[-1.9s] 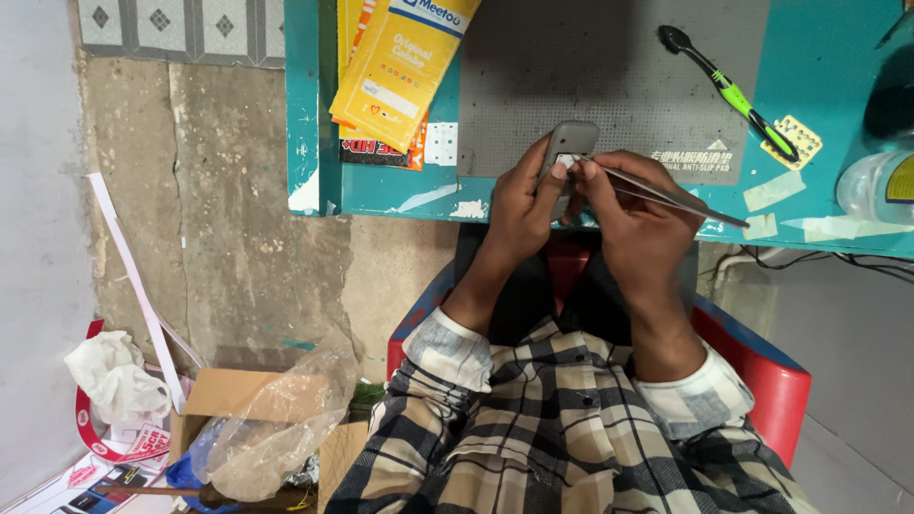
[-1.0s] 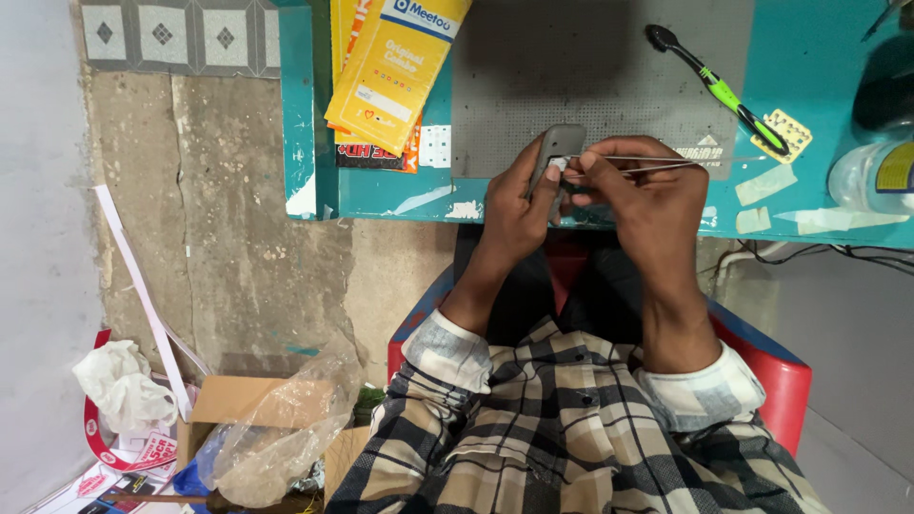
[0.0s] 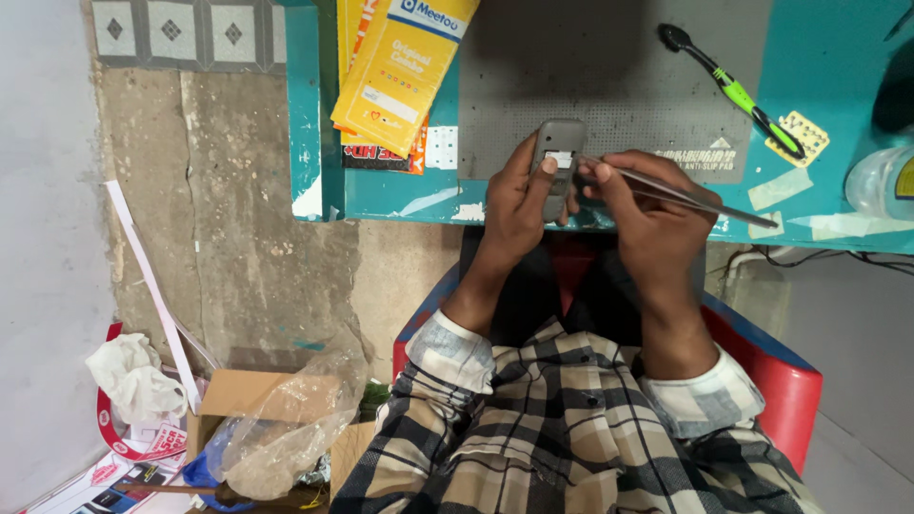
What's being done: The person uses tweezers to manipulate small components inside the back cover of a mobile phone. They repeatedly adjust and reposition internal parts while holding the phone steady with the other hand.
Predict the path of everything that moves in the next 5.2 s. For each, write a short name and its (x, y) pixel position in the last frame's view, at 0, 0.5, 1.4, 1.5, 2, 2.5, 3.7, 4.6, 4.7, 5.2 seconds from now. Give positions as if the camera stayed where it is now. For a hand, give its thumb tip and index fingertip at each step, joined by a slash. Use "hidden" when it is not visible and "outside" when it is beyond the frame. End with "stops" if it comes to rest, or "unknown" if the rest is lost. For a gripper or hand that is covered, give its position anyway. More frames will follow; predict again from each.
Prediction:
grey mobile phone: (557, 167) (555, 168) (562, 174) (562, 174) (582, 190) (581, 161) stops
metal tweezers: (680, 194) (680, 200) (702, 204) (707, 203) (676, 168) (683, 182) (623, 215) (635, 200) (643, 198) (734, 176)
left hand: (550, 158)/(563, 129) (548, 159)/(567, 132) (555, 165)/(575, 153) (553, 166)/(574, 154) (583, 186)/(596, 146) (546, 168)/(544, 100) (588, 186)/(586, 142) (586, 181)/(582, 142) stops
right hand: (604, 170)/(611, 156) (606, 176)/(613, 163) (629, 175)/(631, 163) (632, 174)/(636, 162) (620, 173)/(623, 167) (631, 190)/(627, 197) (583, 212)/(584, 225) (595, 211)/(593, 215) (602, 213)/(598, 207) (650, 185)/(664, 150)

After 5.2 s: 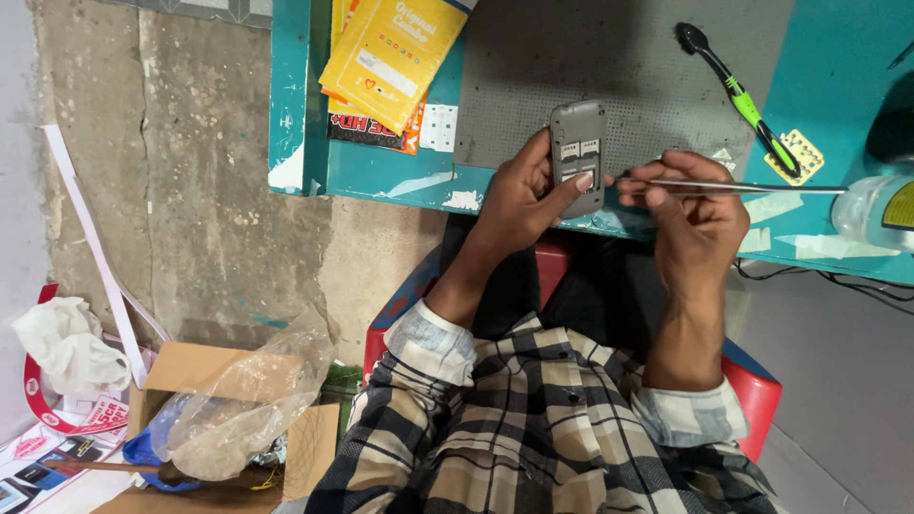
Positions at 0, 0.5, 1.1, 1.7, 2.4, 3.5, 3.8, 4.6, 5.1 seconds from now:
metal tweezers: (735, 187) (734, 184) (725, 185) (693, 217) (672, 237) (653, 238) (663, 228) stops
left hand: (585, 180)/(585, 135) (586, 181)/(588, 134) (579, 177)/(584, 130) (585, 178)/(581, 126) (573, 164)/(586, 127) (570, 151)/(584, 124) (570, 148)/(585, 114) (577, 166)/(579, 115) (578, 175)/(583, 123)
right hand: (652, 188)/(669, 154) (671, 179)/(685, 151) (671, 178)/(679, 158) (654, 217)/(659, 186) (618, 210)/(638, 185) (601, 199)/(606, 181) (610, 191)/(613, 173) (614, 186)/(618, 177) (621, 189)/(625, 178)

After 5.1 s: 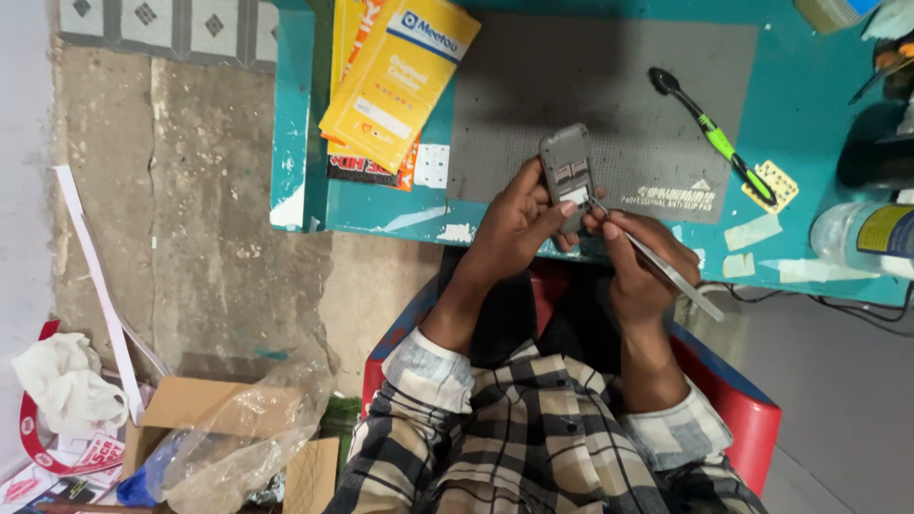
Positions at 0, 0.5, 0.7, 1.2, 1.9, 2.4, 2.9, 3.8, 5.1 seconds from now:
grey mobile phone: (570, 176) (575, 180) (577, 183) (569, 174) (561, 168) (558, 168) (536, 177) (524, 166) (535, 182)
metal tweezers: (658, 261) (640, 276) (630, 280) (716, 260) (668, 268) (654, 258) (623, 265) (584, 264) (623, 260)
left hand: (570, 208)/(572, 159) (571, 206)/(575, 175) (574, 206)/(575, 187) (568, 201)/(565, 183) (558, 198)/(563, 164) (548, 200)/(561, 170) (531, 189)/(555, 191) (516, 170)/(546, 197) (485, 176)/(538, 180)
right hand: (611, 220)/(614, 210) (599, 236)/(601, 230) (595, 239)/(598, 235) (682, 237)/(661, 223) (611, 235)/(640, 226) (591, 227)/(622, 221) (570, 221)/(601, 231) (546, 211)/(570, 226) (570, 211)/(598, 227)

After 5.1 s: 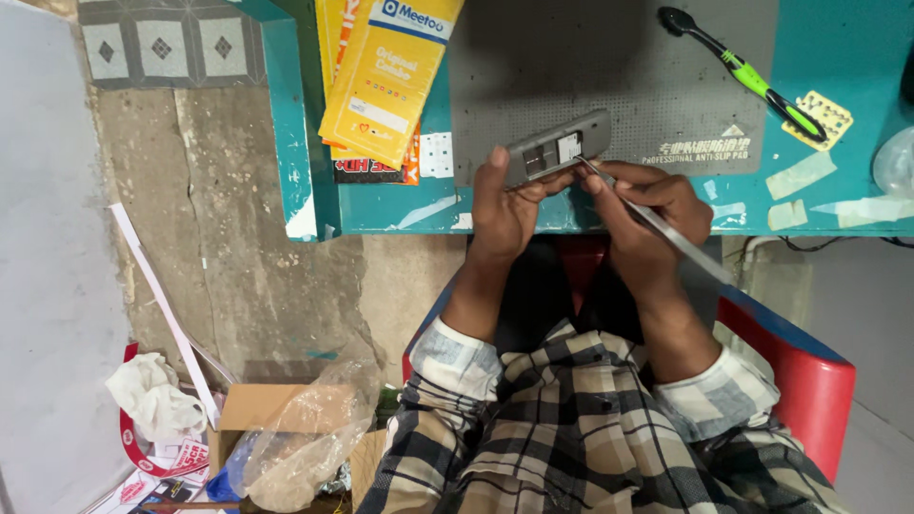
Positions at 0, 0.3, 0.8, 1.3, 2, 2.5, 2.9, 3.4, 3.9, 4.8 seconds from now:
grey mobile phone: (553, 150) (582, 167) (570, 151) (566, 151) (567, 144) (575, 149) (564, 158) (558, 156) (557, 155) (549, 166)
metal tweezers: (657, 221) (724, 185) (735, 171) (702, 166) (667, 132) (688, 118) (684, 152) (678, 146) (689, 132) (676, 162)
left hand: (498, 151)/(556, 147) (545, 186)/(587, 142) (559, 153)/(576, 107) (562, 165)/(580, 124) (571, 145)/(584, 105) (575, 150)/(582, 102) (564, 157)/(569, 115) (558, 154)/(563, 105) (556, 153)/(569, 111) (544, 152)/(563, 121)
right hand: (593, 176)/(625, 189) (637, 158)/(666, 159) (654, 155)/(666, 136) (624, 153)/(632, 139) (616, 128)/(613, 120) (630, 121)/(620, 118) (618, 143)/(610, 141) (610, 135)/(606, 130) (612, 131)/(606, 126) (586, 157)/(589, 142)

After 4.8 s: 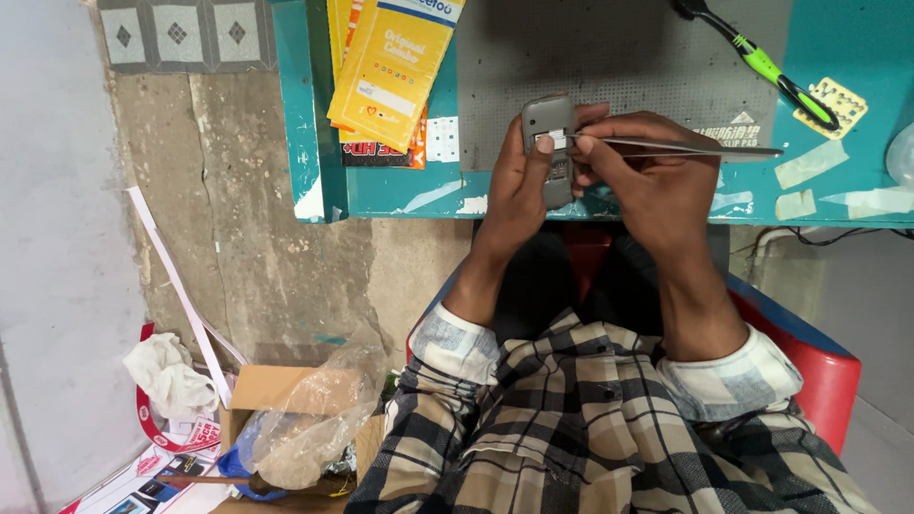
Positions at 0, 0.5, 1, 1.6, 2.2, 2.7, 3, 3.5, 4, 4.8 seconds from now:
metal tweezers: (677, 146) (679, 146) (691, 165) (691, 163) (691, 163) (681, 158) (683, 149) (686, 148) (680, 174) (681, 180)
left hand: (544, 135)/(565, 105) (546, 132)/(561, 91) (545, 138)/(557, 82) (516, 127)/(560, 77) (511, 130)/(545, 78) (536, 127)/(539, 70) (554, 133)/(545, 69) (542, 129)/(543, 73) (528, 129)/(536, 74) (519, 124)/(530, 68)
right hand: (586, 141)/(590, 126) (592, 132)/(595, 121) (620, 143)/(622, 134) (620, 155)/(639, 144) (616, 148)/(636, 144) (623, 146)/(635, 133) (626, 139)/(633, 128) (633, 142)/(636, 125) (622, 165)/(629, 143) (624, 180)/(632, 156)

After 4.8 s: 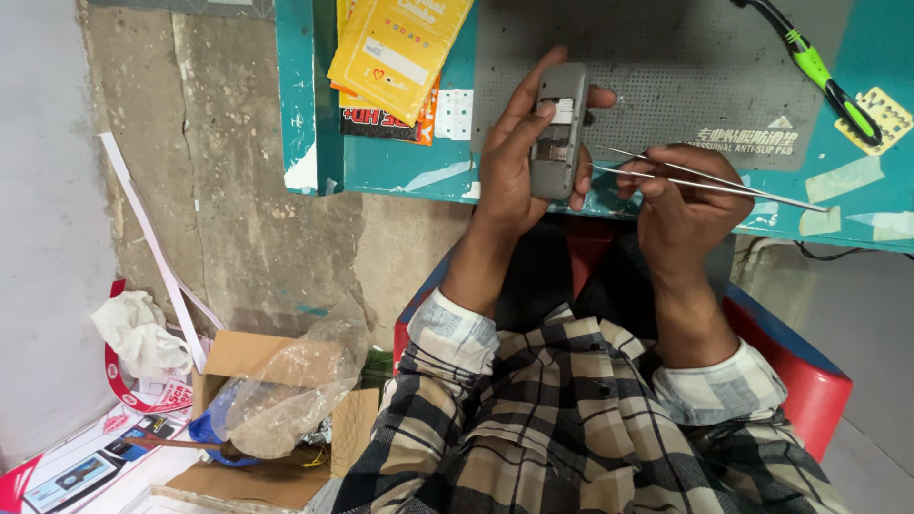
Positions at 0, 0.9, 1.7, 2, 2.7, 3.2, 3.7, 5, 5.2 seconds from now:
metal tweezers: (708, 183) (697, 211) (692, 216) (692, 236) (664, 193) (695, 222) (685, 248) (657, 234) (666, 223)
left hand: (543, 105)/(559, 45) (525, 104)/(559, 49) (540, 116)/(571, 66) (546, 117)/(570, 62) (547, 124)/(568, 70) (538, 117)/(567, 64) (537, 110)/(575, 64) (535, 116)/(565, 64) (535, 116)/(557, 53)
right hand: (648, 177)/(658, 152) (628, 196)/(635, 174) (603, 193)/(609, 186) (598, 202)/(614, 194) (642, 181)/(627, 192) (620, 212)/(634, 184) (587, 217)/(604, 208) (571, 211)/(600, 194) (573, 205)/(599, 185)

